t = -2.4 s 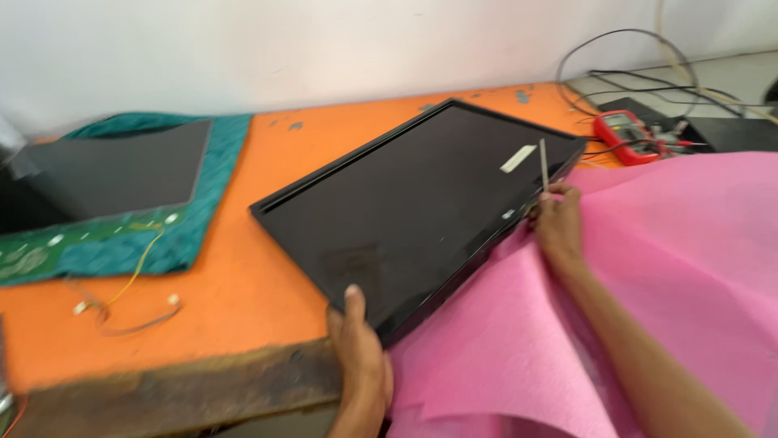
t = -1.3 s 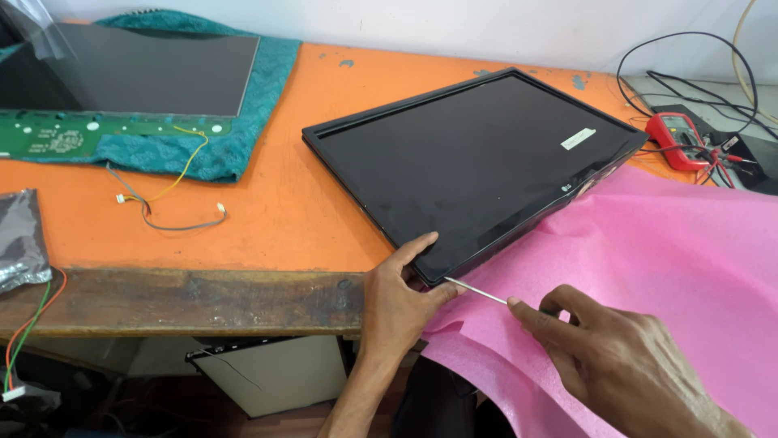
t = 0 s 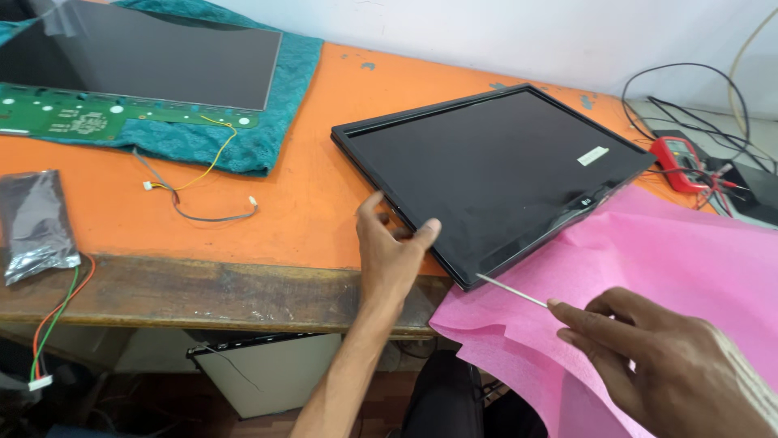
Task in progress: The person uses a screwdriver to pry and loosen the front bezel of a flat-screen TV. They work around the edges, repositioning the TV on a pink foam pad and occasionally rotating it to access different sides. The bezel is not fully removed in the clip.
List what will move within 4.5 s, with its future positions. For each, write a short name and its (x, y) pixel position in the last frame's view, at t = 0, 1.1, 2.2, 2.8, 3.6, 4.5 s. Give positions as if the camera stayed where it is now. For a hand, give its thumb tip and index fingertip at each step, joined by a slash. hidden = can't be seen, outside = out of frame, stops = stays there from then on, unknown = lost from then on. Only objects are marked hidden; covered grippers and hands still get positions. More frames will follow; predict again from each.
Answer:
black flat-screen TV: (489, 176) (486, 160) (481, 160) (446, 159) (452, 155) (513, 158)
green-handled screwdriver: (550, 307) hidden hidden (480, 242) (475, 244) hidden
left hand: (433, 229)/(384, 204) (469, 243)/(475, 251) (461, 236)/(469, 236) (447, 223)/(455, 237) (437, 224)/(453, 234) (415, 256)/(411, 260)
right hand: (579, 347)/(558, 315) (457, 273)/(470, 278) (431, 287)/(418, 283) (498, 224)/(502, 238) (487, 231)/(486, 230) (407, 259)/(404, 242)

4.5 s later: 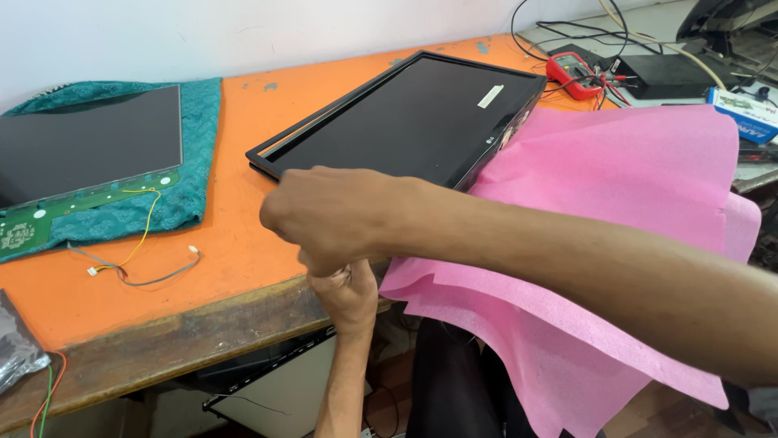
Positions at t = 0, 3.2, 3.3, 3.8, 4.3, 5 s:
black flat-screen TV: (407, 128) (420, 136) (416, 137) (413, 135) (412, 137) (407, 137)
green-handled screwdriver: hidden hidden (484, 245) (458, 229) (456, 231) (450, 230)
left hand: (355, 245)/(356, 249) (404, 215)/(385, 178) (401, 237)/(382, 189) (408, 249)/(373, 205) (342, 194)/(375, 210) (344, 193)/(373, 231)
right hand: (334, 251)/(326, 237) (513, 281)/(504, 269) (513, 271)/(508, 254) (490, 247)/(462, 230) (501, 255)/(459, 223) (491, 249)/(471, 227)

